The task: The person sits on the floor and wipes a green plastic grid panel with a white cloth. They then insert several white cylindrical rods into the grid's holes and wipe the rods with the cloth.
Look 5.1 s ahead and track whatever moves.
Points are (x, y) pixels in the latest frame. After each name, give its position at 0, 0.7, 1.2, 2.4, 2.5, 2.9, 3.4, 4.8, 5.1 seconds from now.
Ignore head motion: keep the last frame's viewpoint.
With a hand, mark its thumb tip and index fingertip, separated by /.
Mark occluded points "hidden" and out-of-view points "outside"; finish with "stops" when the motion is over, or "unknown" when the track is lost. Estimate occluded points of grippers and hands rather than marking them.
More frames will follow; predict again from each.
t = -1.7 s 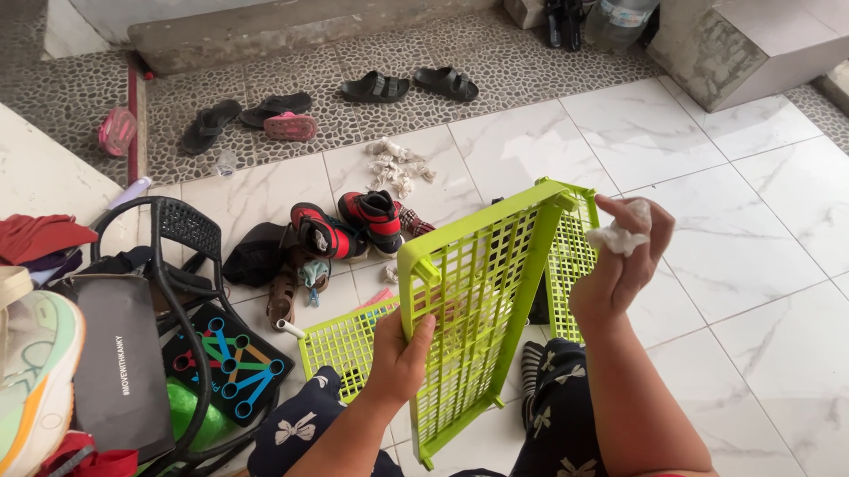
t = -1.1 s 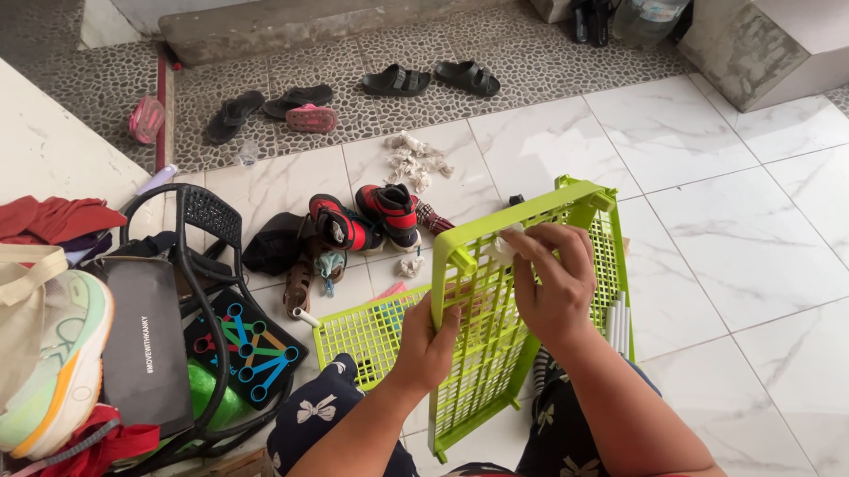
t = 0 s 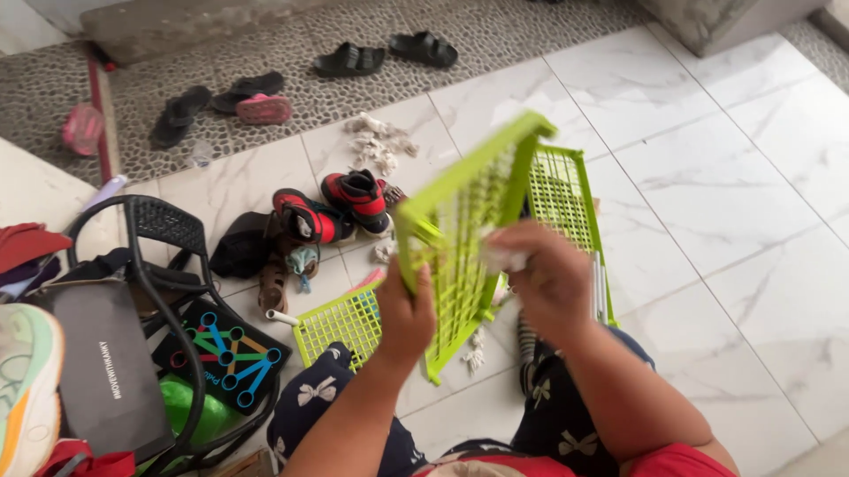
green plastic grid panel: (467, 238) (499, 156) (560, 196) (550, 231) (561, 220) stops
crumpled white cloth: (504, 256) (634, 255) hidden hidden hidden hidden (504, 281) (491, 260) (499, 256)
pink and white wipes packet: hidden (469, 281) (469, 281) (469, 281) (469, 281) (468, 273) (467, 272) (439, 274) (443, 276)
left hand: (424, 269)/(423, 262) (461, 119)/(458, 105) (564, 179)/(538, 166) (521, 254)/(515, 245) (492, 251)/(492, 244) (460, 279)/(465, 272) (469, 299)/(461, 263) (459, 275)/(454, 263) (444, 293)/(428, 246)
right hand: (517, 272)/(506, 246) (619, 260)/(624, 241) (638, 252)/(632, 264) (593, 265)/(601, 255) (582, 254)/(582, 246) (493, 289)/(488, 269) (487, 283)/(492, 283) (476, 267)/(476, 243) (483, 253)/(486, 249)

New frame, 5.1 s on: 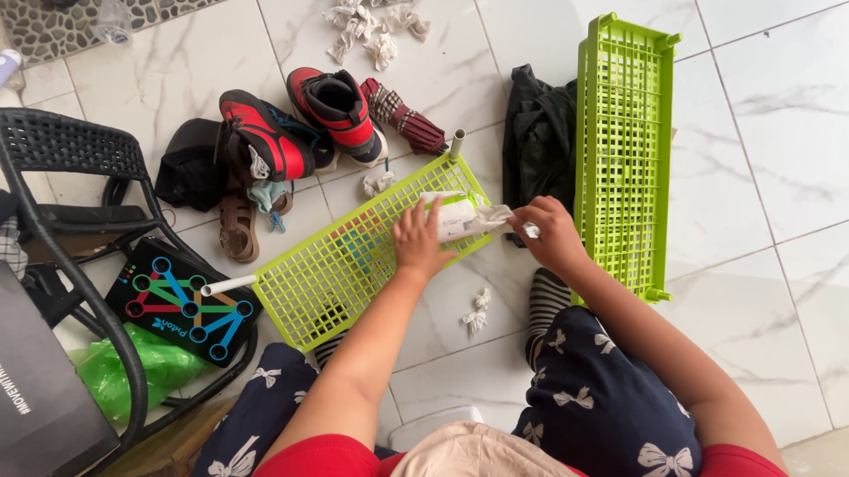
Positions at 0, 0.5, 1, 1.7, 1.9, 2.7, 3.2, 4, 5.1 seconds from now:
green plastic grid panel with legs: (369, 252) (369, 252) (369, 252) (379, 249) (379, 241) (445, 295) (440, 423) (309, 372) (379, 287)
crumpled white cloth: (531, 231) (554, 223) (544, 241) (523, 235) (525, 231) (455, 424) (480, 458) outside hidden
pink and white wipes packet: (455, 217) (486, 262) (488, 267) (496, 274) stops
white plastic rod: (521, 268) (521, 268) (521, 268) (509, 225) (512, 215) (412, 411) (437, 450) outside (456, 412)
white plastic rod: (456, 144) (456, 144) (456, 144) (459, 141) (458, 119) (355, 160) (297, 250) (203, 380) (388, 422)
left hand: (453, 253)/(437, 195) (472, 272)/(475, 254) (467, 267)/(454, 262) (461, 273)/(451, 246) (457, 260)/(458, 222) (413, 410)/(376, 358) outside (335, 417)/(291, 385) (382, 446)/(338, 417)
right hand: (510, 223)/(515, 217) (528, 212)/(533, 211) (521, 252)/(526, 251) (508, 234)/(508, 220) (507, 228)/(513, 214) (430, 407)/(413, 391) (470, 430)/(418, 426) outside (457, 425)/(444, 398)

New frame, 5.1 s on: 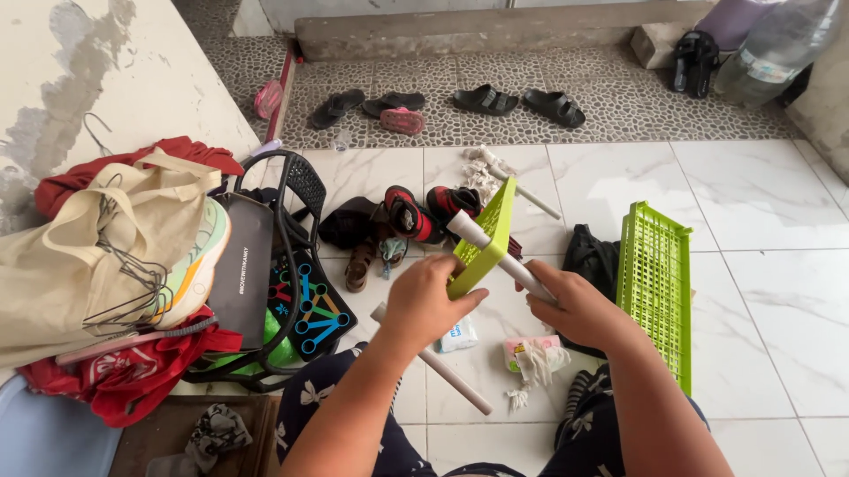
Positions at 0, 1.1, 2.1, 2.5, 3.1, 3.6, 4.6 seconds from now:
green plastic grid panel with legs: (486, 241) (484, 250) (502, 262) (481, 258) (487, 254) (483, 279) (473, 246)
white plastic rod: (531, 281) (535, 276) (537, 285) (543, 279) (547, 269) (557, 275) (544, 263)
white plastic rod: (448, 376) (466, 376) (455, 377) (464, 372) (478, 373) (498, 371) (534, 270)
left hand: (483, 295)/(458, 280) (509, 272)/(487, 277) (510, 276)/(487, 280) (518, 273)/(494, 275) (519, 262)/(496, 269) (495, 239)/(479, 256) (501, 253)/(491, 245)
right hand: (527, 301)/(521, 285) (517, 272)/(539, 277) (521, 289)/(534, 294) (527, 275)/(536, 270) (529, 270)/(545, 263) (532, 284)/(554, 278) (527, 279)/(540, 268)

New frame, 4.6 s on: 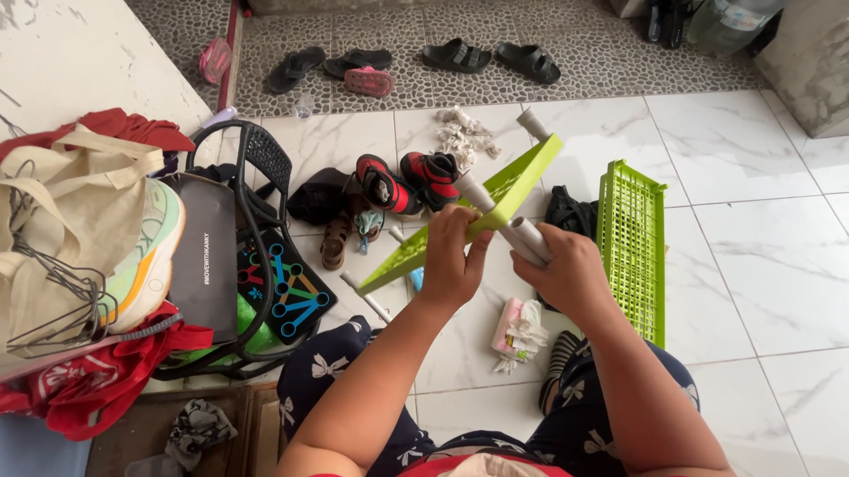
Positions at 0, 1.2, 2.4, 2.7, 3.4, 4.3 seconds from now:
green plastic grid panel with legs: (458, 225) (445, 209) (479, 220) (450, 191) (452, 206) (499, 191)
white plastic rod: (533, 240) (523, 258) (540, 279) (550, 271) (524, 267) (535, 254)
white plastic rod: (523, 248) (518, 241) (526, 277) (521, 236) stops
left hand: (488, 232)/(477, 223) (487, 237)/(478, 236) (478, 231)/(472, 238) (482, 230)/(482, 230) (483, 230)/(474, 235) (468, 207)/(472, 215)
right hand: (515, 258)/(528, 245) (507, 266)/(525, 252) (500, 275)/(493, 266) (523, 254)/(522, 226) (513, 267)/(524, 248) (492, 259)/(523, 209)

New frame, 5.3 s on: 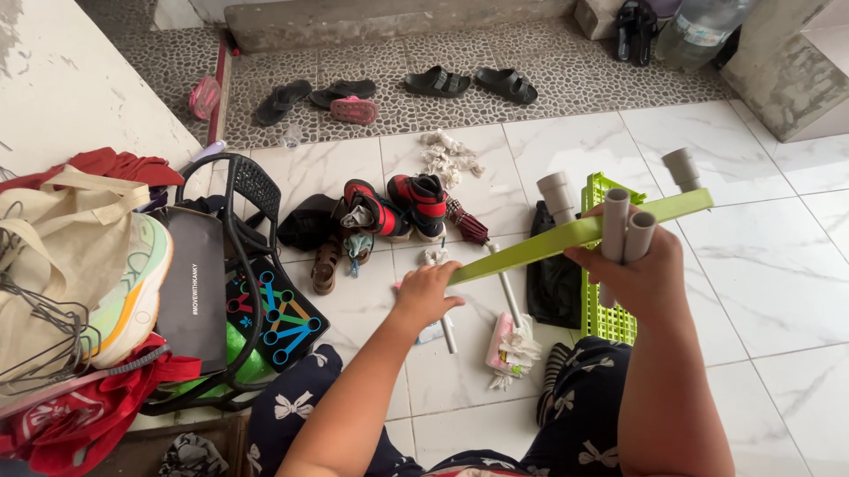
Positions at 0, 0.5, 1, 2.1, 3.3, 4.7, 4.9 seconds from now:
green plastic grid panel with legs: (564, 238) (568, 190) (462, 167) (434, 267) (429, 270) (430, 263) (439, 257)
white plastic rod: (635, 245) (730, 243) (482, 331) (536, 271) (518, 266) (529, 265) (541, 265)
white plastic rod: (613, 241) (710, 227) (469, 322) (516, 256) (504, 269) (516, 259) (528, 253)
left hand: (464, 303)/(458, 268) (471, 261)/(463, 249) (433, 214)/(428, 211) (463, 284)/(441, 262) (466, 262)/(440, 259) (454, 258)/(429, 260) (446, 253)/(422, 251)
right hand: (570, 251)/(589, 220) (655, 219)/(728, 176) (459, 374)/(487, 341) (504, 293)/(500, 281) (485, 292)/(493, 286) (519, 251)/(505, 259) (533, 233)/(519, 249)

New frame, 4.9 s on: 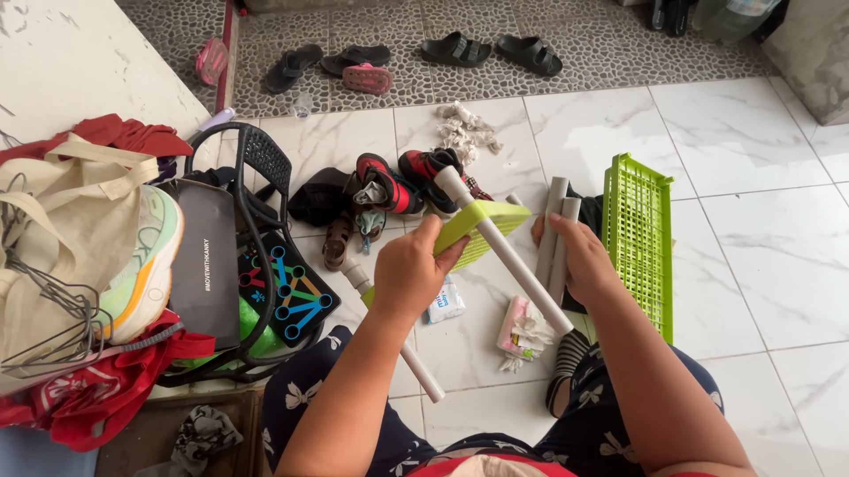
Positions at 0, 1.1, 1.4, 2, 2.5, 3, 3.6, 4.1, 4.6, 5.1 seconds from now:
green plastic grid panel with legs: (458, 241) (441, 251) (446, 248) (433, 255) (439, 257) (449, 262) (466, 269) (461, 267) hidden hidden
crumpled white cloth: hidden (570, 269) (531, 284) (521, 296) hidden hidden hidden hidden hidden hidden
white plastic rod: (562, 252) (530, 247) (496, 260) (495, 266) (493, 257) (504, 276) (469, 231) (477, 228) (505, 247) (499, 243)
white plastic rod: (549, 238) (534, 231) (507, 239) (502, 245) (487, 234) (510, 255) (466, 222) (463, 224) (493, 238) (487, 235)
left hand: (465, 238)/(440, 235) (458, 232)/(437, 216) (453, 231)/(461, 229) (462, 281)/(458, 259) (460, 270)/(449, 249) (479, 277)/(478, 263) (450, 252)/(447, 240) (486, 262)/(456, 238) (490, 263)/(472, 253) (489, 259)/(467, 256)
right hand: (556, 218)/(540, 234) (547, 220)/(543, 218) (524, 231)/(509, 229) (504, 254)/(486, 250) (552, 232)/(546, 199) (523, 264)/(537, 245) (541, 249)/(551, 227) (530, 266)/(540, 238) (520, 269)/(527, 270) (526, 253)/(530, 278)

